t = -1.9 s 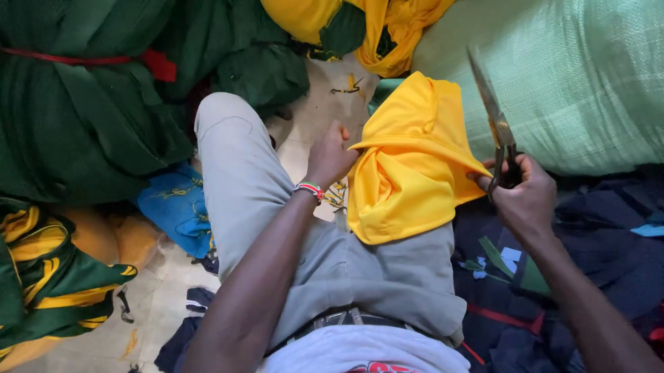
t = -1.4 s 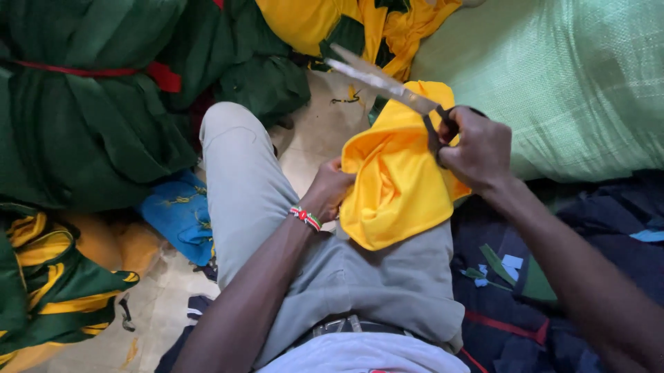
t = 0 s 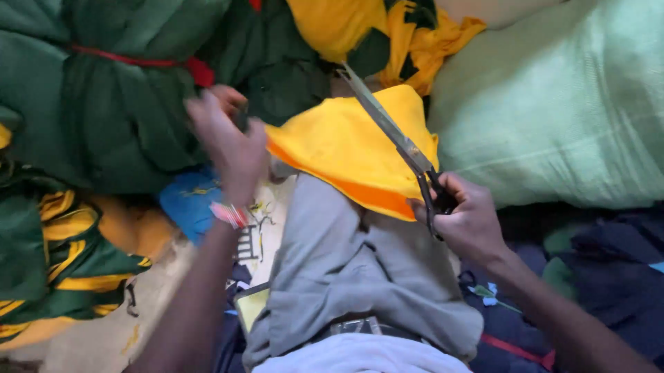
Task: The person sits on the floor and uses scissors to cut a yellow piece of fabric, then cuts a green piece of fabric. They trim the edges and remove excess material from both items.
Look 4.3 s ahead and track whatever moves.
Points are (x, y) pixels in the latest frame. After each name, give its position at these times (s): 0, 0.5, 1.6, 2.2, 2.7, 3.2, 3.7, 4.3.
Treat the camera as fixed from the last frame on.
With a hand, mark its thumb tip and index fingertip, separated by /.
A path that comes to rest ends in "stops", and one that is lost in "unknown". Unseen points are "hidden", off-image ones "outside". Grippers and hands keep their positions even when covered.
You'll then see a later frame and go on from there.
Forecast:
large metal scissors with black handles: (413, 155) (411, 133) (485, 231) (451, 208) (448, 205) (447, 206) (441, 202) (441, 207)
yellow fabric piece: (358, 147) (338, 141) (354, 143) (352, 140) (352, 138) (351, 135) (352, 137) (346, 139)
left hand: (256, 124)/(241, 105) (404, 169)/(394, 162) (393, 192)/(385, 167) (390, 199)/(382, 169) (391, 197)/(380, 167) (394, 196)/(378, 169) (397, 203)/(383, 169) (373, 188)/(365, 169)
right hand: (410, 208)/(431, 205) (404, 200)/(423, 190) (494, 287)/(525, 279) (459, 263)/(490, 248) (456, 266)/(488, 242) (455, 270)/(497, 253) (449, 265)/(483, 244) (451, 268)/(483, 250)

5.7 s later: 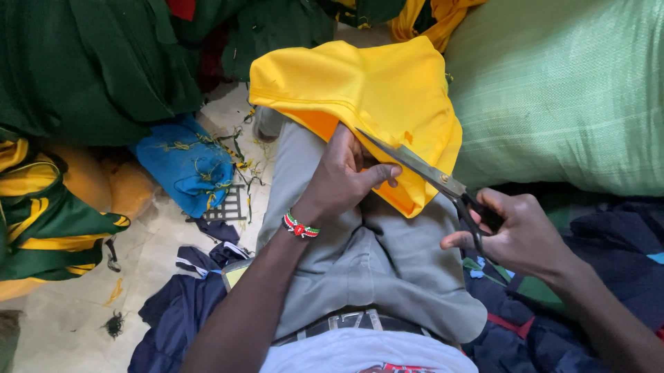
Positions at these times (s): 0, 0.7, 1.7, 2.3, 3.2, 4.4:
large metal scissors with black handles: (443, 180) (426, 179) (413, 166) (404, 162) (388, 150) (385, 152)
yellow fabric piece: (368, 102) (360, 106) (352, 106) (347, 106) (349, 101) (355, 102)
left hand: (393, 174)/(383, 131) (362, 157)/(359, 126) (368, 163)/(349, 123) (329, 128)/(320, 105) (343, 156)/(320, 105) (351, 163)/(323, 109)
right hand: (444, 250)/(488, 234) (428, 247)/(467, 234) (420, 230)/(453, 219) (411, 227)/(446, 219) (398, 225)/(430, 202) (393, 223)/(427, 201)

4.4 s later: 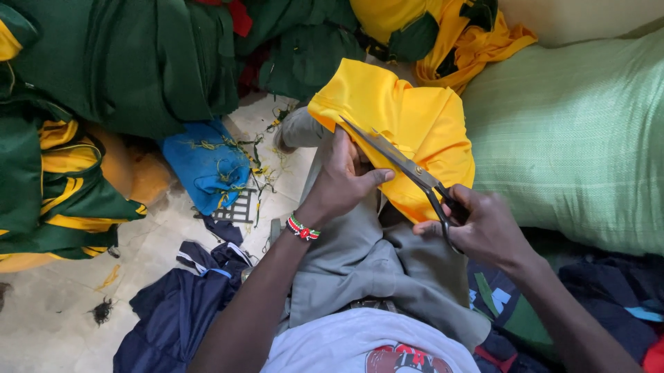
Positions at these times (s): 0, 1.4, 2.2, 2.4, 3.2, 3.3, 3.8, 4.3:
yellow fabric piece: (403, 126) (406, 133) (408, 138) (407, 137) (410, 137) (410, 136) (408, 133) (415, 136)
left hand: (391, 176)/(373, 127) (385, 177)/(371, 133) (372, 156)/(355, 107) (381, 160)/(362, 111) (384, 162)/(368, 124) (382, 160)/(367, 125) (385, 162)/(367, 125) (374, 134)/(368, 104)
right hand: (417, 234)/(448, 219) (418, 233)/(448, 220) (411, 247)/(439, 235) (408, 245)/(436, 231) (405, 251)/(436, 229) (405, 248)/(437, 226) (409, 237)/(438, 227) (409, 244)/(439, 232)

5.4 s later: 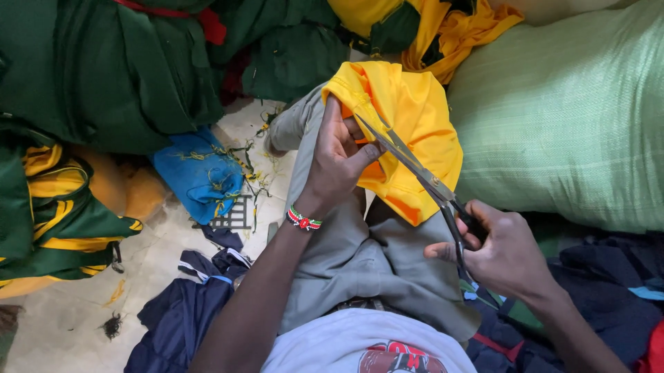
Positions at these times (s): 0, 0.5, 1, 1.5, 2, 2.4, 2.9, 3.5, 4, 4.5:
large metal scissors with black handles: (433, 184) (433, 182) (433, 179) (429, 180) (430, 177) (427, 179) (422, 175) (429, 181) (425, 138) (444, 132)
yellow fabric piece: (403, 130) (407, 130) (408, 128) (407, 127) (407, 127) (408, 126) (407, 130) (392, 136) (377, 124) (377, 120)
thin yellow fabric strip: hidden hidden hidden hidden hidden hidden hidden hidden (350, 114) (195, 126)
left hand: (384, 148)/(360, 88) (392, 149)/(372, 97) (390, 147)/(372, 92) (387, 152)/(371, 97) (386, 157)/(374, 101) (392, 152)/(375, 108) (390, 155)/(373, 112) (350, 143)/(331, 98) (348, 105)/(360, 108) (223, 176)/(187, 131)
right hand: (426, 259)/(469, 245) (420, 252)/(457, 235) (420, 251)/(458, 235) (419, 252)/(460, 235) (419, 250)/(460, 230) (421, 244)/(451, 230) (414, 237)/(445, 228) (420, 237)/(450, 230) (413, 188)/(428, 194) (427, 186)/(434, 189)

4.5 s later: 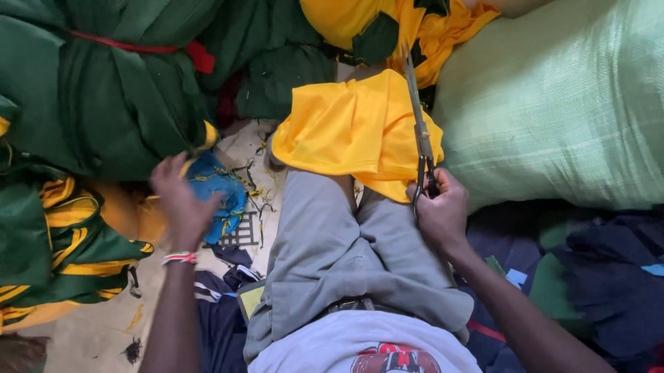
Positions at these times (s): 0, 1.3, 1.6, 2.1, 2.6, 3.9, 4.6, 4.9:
large metal scissors with black handles: (422, 135) (466, 96) (472, 97) (468, 98) (479, 100) (458, 106) (434, 97) (386, 115)
green and yellow fabric piece: hidden (419, 115) (422, 116) (413, 116) (420, 107) (415, 131) (387, 109) (354, 137)
thin yellow fabric strip: (197, 153) (197, 179) stops
left hand: (223, 196)/(187, 158) (394, 139)/(386, 154) (383, 137)/(380, 155) (390, 124)/(394, 129) (379, 56)/(400, 60) (397, 146)/(385, 159) (364, 84)/(376, 87) (291, 153)/(287, 170)
right hand: (412, 187)/(419, 189) (431, 143)/(458, 148) (434, 142)/(460, 148) (429, 141)/(455, 149) (453, 148)/(460, 151) (441, 155)/(448, 160) (422, 161)/(427, 154) (395, 167)/(417, 158)

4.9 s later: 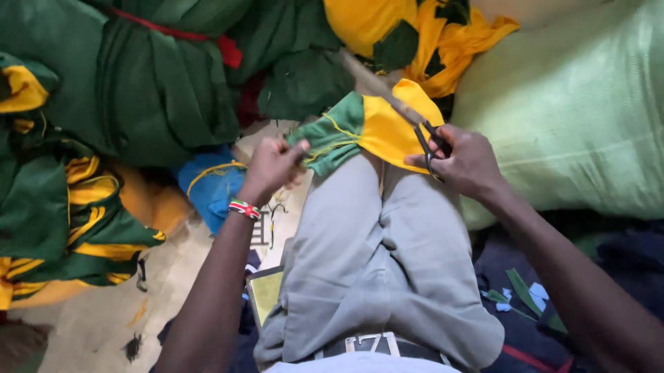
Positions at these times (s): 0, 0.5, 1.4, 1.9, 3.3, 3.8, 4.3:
large metal scissors with black handles: (403, 108) (402, 116) (402, 115) (377, 79) (393, 63) (392, 50) (426, 21)
green and yellow fabric piece: (368, 130) (361, 125) (359, 127) (338, 123) (371, 114) (364, 109) (375, 102)
left hand: (303, 144)/(299, 162) (337, 139)/(341, 138) (316, 138)/(322, 133) (324, 168)/(296, 168) (322, 101)/(324, 100) (271, 103)/(267, 102) (303, 134)/(278, 150)
right hand: (410, 163)/(433, 154) (413, 168)/(444, 160) (415, 168)/(441, 152) (387, 137)/(386, 122) (401, 109)/(409, 109) (399, 104)/(408, 100) (426, 77)/(429, 76)

